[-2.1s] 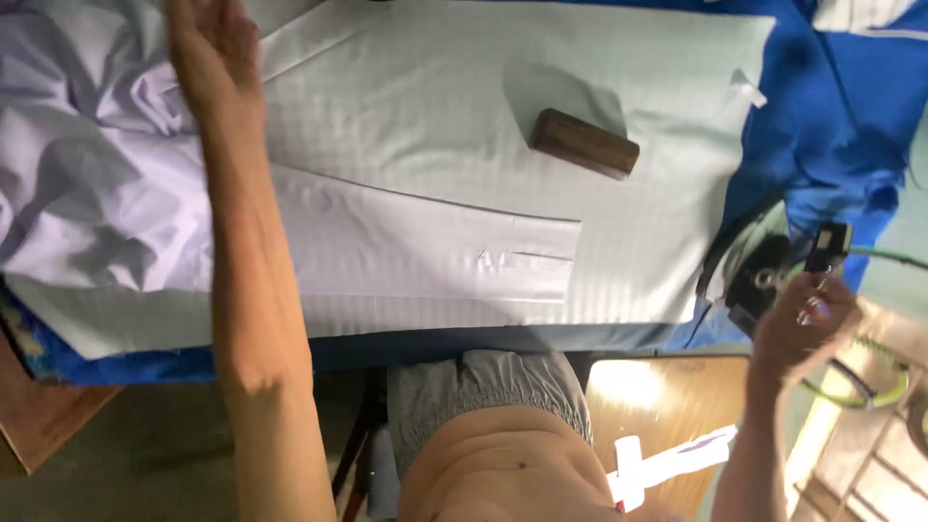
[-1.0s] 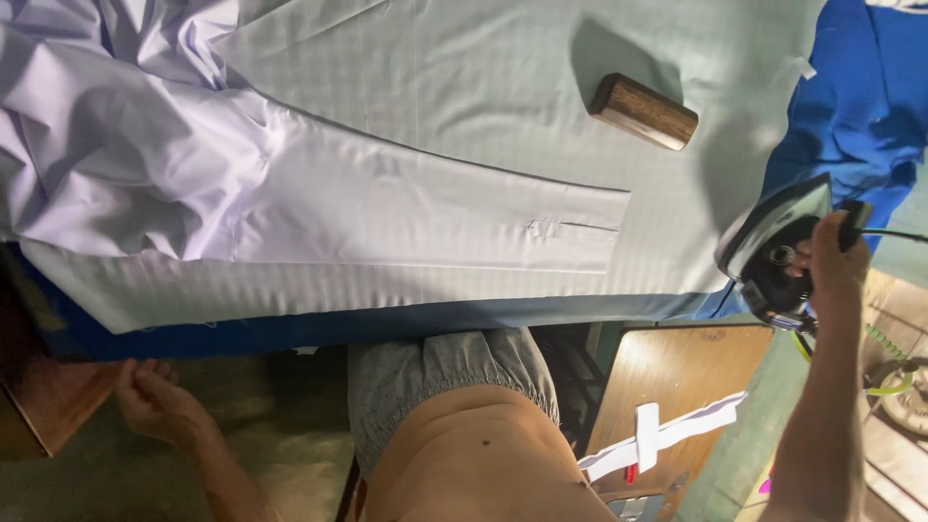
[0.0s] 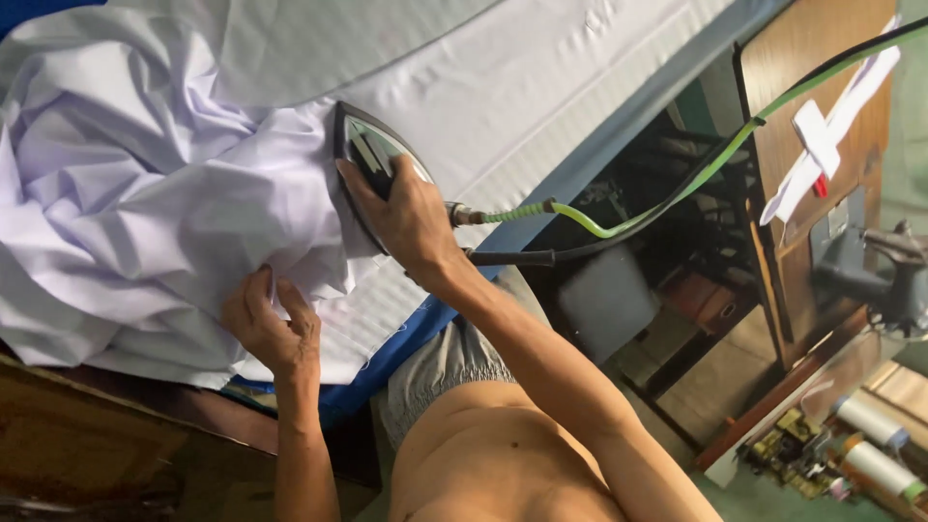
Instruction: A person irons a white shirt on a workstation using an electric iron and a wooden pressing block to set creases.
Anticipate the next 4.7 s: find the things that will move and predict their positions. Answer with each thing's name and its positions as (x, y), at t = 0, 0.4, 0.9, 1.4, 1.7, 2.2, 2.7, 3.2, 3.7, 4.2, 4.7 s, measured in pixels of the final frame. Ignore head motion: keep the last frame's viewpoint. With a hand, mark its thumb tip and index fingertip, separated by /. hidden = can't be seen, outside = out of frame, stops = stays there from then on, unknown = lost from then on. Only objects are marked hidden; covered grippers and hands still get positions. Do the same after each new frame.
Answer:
white long-sleeved shirt: (232, 210) (245, 196) (242, 194) (243, 193) (239, 196) (241, 200) (427, 135) (427, 135) (427, 135) (427, 135) (417, 143)
electric steam iron: (380, 177) (388, 190) (403, 235) (406, 247) (400, 241) (422, 261) (641, 209) outside outside outside outside
left hand: (278, 278)/(265, 267) (269, 264)/(267, 255) (266, 260)/(268, 250) (272, 270)/(271, 262) (282, 275)/(280, 268) (286, 289)/(284, 277) (314, 338)/(302, 325) (475, 180)/(449, 180) unknown
right hand: (339, 174)/(384, 177) (350, 189)/(392, 195) (363, 255)/(404, 241) (365, 272)/(404, 255) (361, 272)/(400, 256) (389, 307)/(422, 284) (651, 213)/(665, 209) outside outside outside outside

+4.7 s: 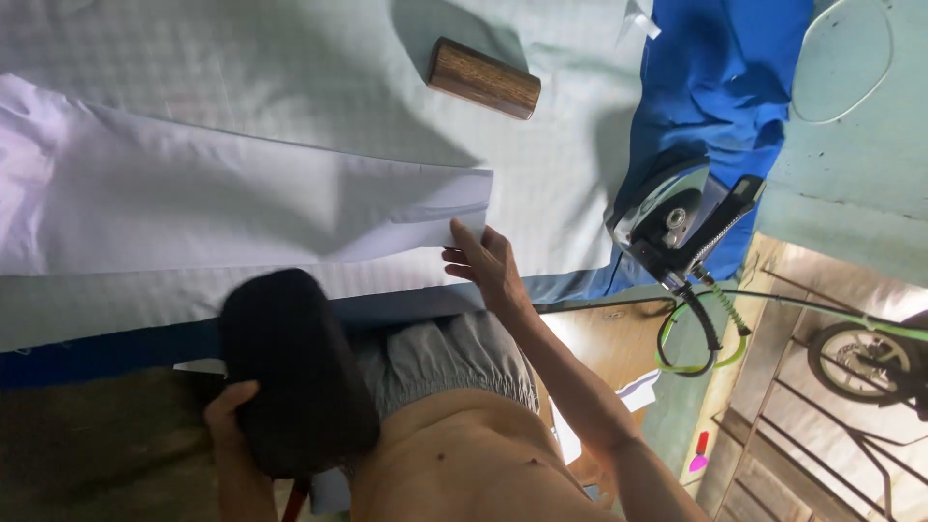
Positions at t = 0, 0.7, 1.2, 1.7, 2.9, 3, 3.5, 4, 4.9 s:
white long-sleeved shirt: (174, 196) (148, 188) (145, 197) (150, 186) (150, 190) (151, 192) (156, 192) (160, 189) (147, 183)
electric steam iron: (679, 222) (679, 222) (679, 222) (645, 245) (380, 209) (385, 210) (401, 218) (388, 215) (428, 242)
black pressing cushion: (297, 373) (405, 235) stops
left hand: (248, 377)/(261, 344) (359, 306)/(367, 305) (456, 295)/(447, 255) (276, 278)/(269, 262) (305, 194)/(306, 209) stops
right hand: (453, 220)/(453, 231) (435, 279)/(437, 302) (711, 196)/(767, 199) (660, 206)/(657, 221) (324, 223)/(373, 214) (331, 224)/(379, 215) (356, 229)/(394, 221) (344, 248)/(385, 231) (419, 275)/(425, 255)

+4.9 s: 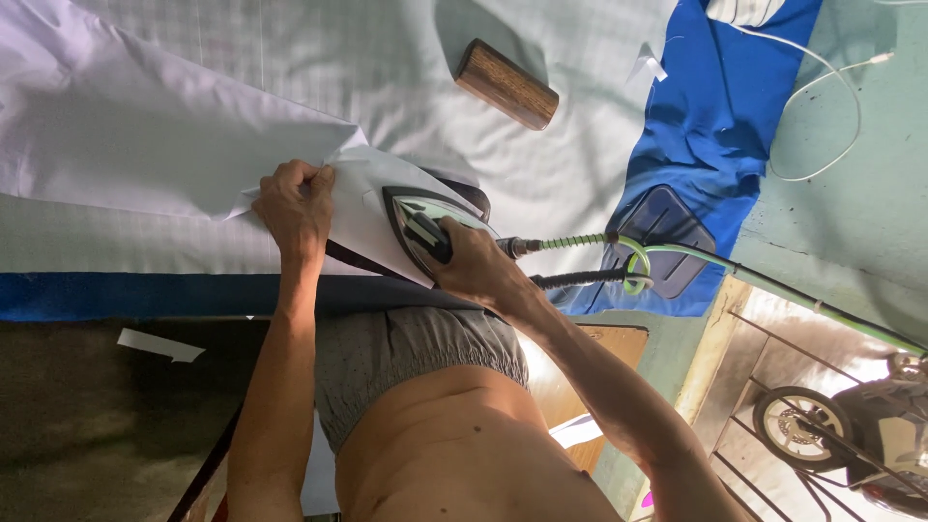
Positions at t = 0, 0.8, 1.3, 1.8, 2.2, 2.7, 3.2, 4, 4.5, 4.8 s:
white long-sleeved shirt: (152, 130) (149, 128) (150, 131) (173, 139) (203, 146) (208, 145) (173, 140) (144, 138) (138, 128) (133, 129)
electric steam iron: (435, 232) (434, 242) (421, 232) (461, 259) (472, 267) (500, 272) (671, 273) stops
wooden pressing block: (508, 84) (508, 84) (508, 84) (508, 84) (508, 84) (508, 84) (508, 84) (485, 89) (368, 201) (414, 242)
right hand: (425, 259)/(431, 243) (426, 276)/(432, 265) (420, 265)/(422, 257) (466, 307)/(463, 297) (477, 320)/(477, 304) (500, 322)/(496, 300) (685, 243)/(687, 257) (473, 113)/(467, 78) (364, 231)/(347, 202) (408, 262)/(395, 242)

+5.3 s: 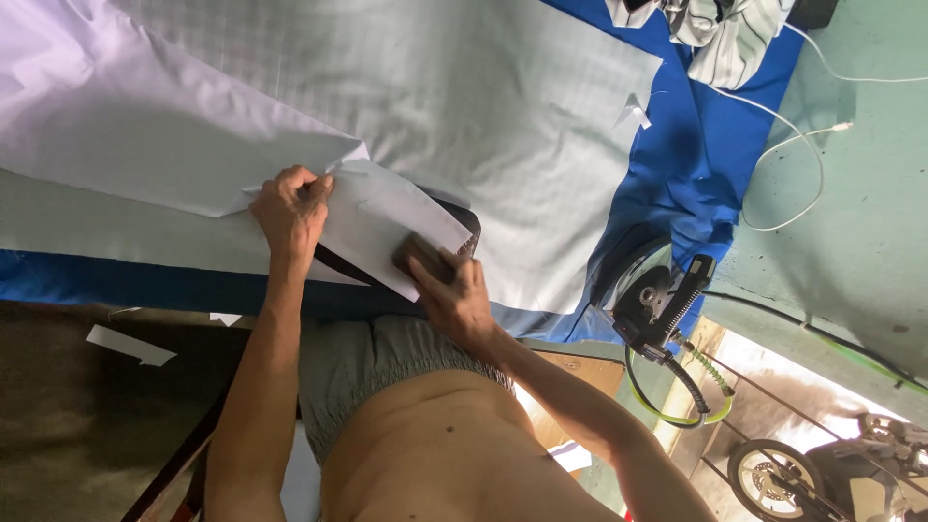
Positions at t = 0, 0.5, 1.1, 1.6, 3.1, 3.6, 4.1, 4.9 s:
white long-sleeved shirt: (157, 116) (155, 107) (146, 108) outside outside outside outside (34, 81)
wooden pressing block: (428, 264) (392, 223) (443, 259) (589, 121) stops
black pressing cushion: (403, 242) (403, 242) (403, 242) (403, 242) outside outside stops
left hand: (327, 180)/(319, 191) (326, 175)/(321, 189) (330, 178)/(320, 191) (218, 218)/(219, 229) outside unknown
right hand: (416, 279)/(408, 258) (383, 242)/(371, 219) (433, 270)/(425, 250) (541, 155)/(574, 138) outside (263, 236)/(268, 238) (406, 296)/(406, 289) (401, 218)/(407, 208)

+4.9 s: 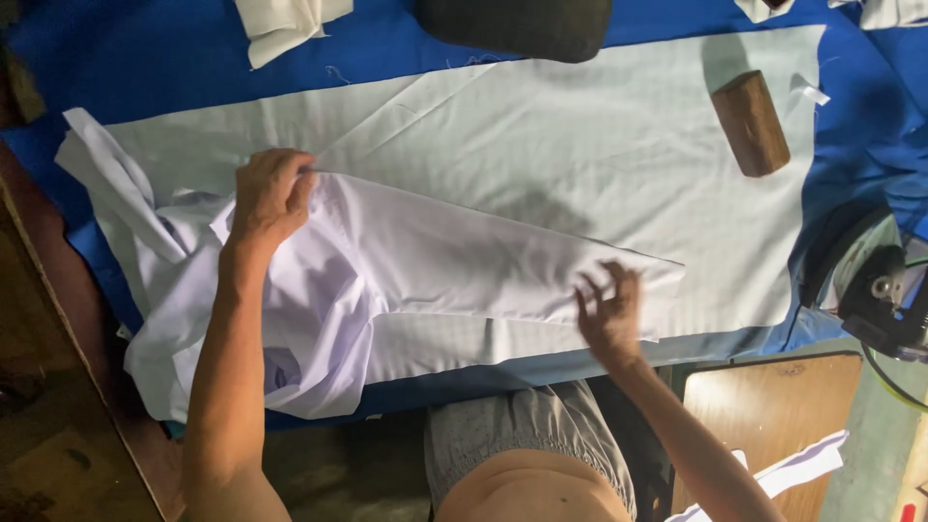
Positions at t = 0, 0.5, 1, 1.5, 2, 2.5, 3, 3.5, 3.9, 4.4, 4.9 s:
white long-sleeved shirt: (312, 283) (301, 270) (297, 272) (312, 269) (311, 278) (320, 276) (315, 259) (339, 277) (345, 294) stops
left hand: (319, 174)/(314, 163) (332, 168)/(315, 178) (380, 305)/(397, 321) (369, 314)/(374, 326) (356, 308)/(375, 331) (285, 218)/(280, 212) (213, 178)/(211, 173) (1, 339)/(18, 316) (291, 387)/(293, 358) (337, 354)/(363, 382) (348, 350)/(348, 365)
right hand: (577, 285)/(581, 276) (499, 292)/(499, 256) (468, 302)/(461, 282) (483, 284)/(483, 259) (628, 317)/(663, 308) (623, 270)/(642, 242) (631, 270)/(636, 267) (717, 299)/(712, 300) (656, 323)/(645, 320) (563, 313)/(563, 272) (553, 313)/(557, 276)

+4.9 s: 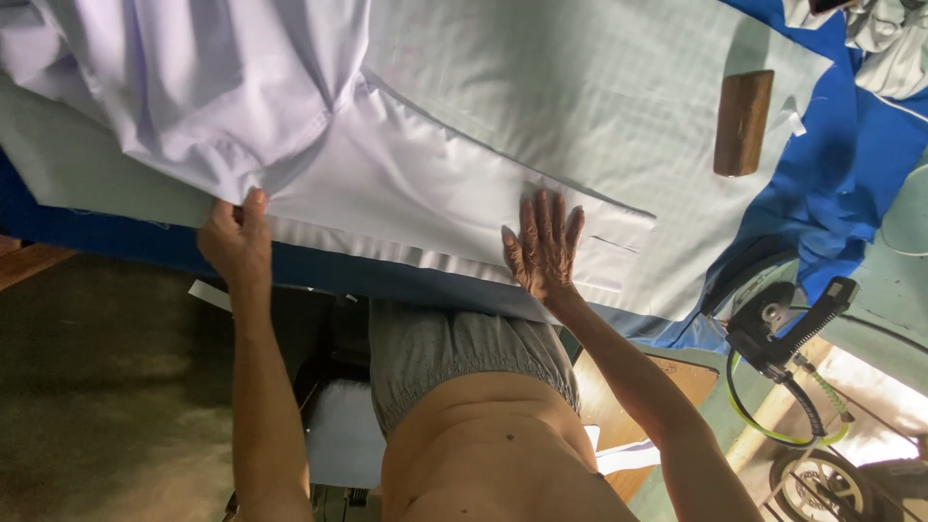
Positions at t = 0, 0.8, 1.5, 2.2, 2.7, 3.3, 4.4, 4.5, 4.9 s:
white long-sleeved shirt: (283, 116) (273, 92) (295, 125) (315, 141) (300, 130) (304, 119) stops
electric steam iron: (773, 316) (773, 316) (773, 316) (724, 317) (526, 268) (498, 251) (451, 239) (439, 237) (410, 231)
left hand: (258, 189)/(251, 210) (265, 188)/(242, 149) (221, 201)/(241, 214) (226, 195)/(235, 215) (246, 196)/(246, 223) (264, 194)/(263, 216) (238, 194)/(220, 210) stops
right hand: (501, 238)/(522, 200) (483, 236)/(509, 192) (804, 275)/(871, 301) (766, 305)/(746, 331) (508, 307)/(539, 287) (480, 289)/(511, 270) (434, 291)/(468, 263) (420, 291)/(452, 259) (386, 291)/(424, 255)

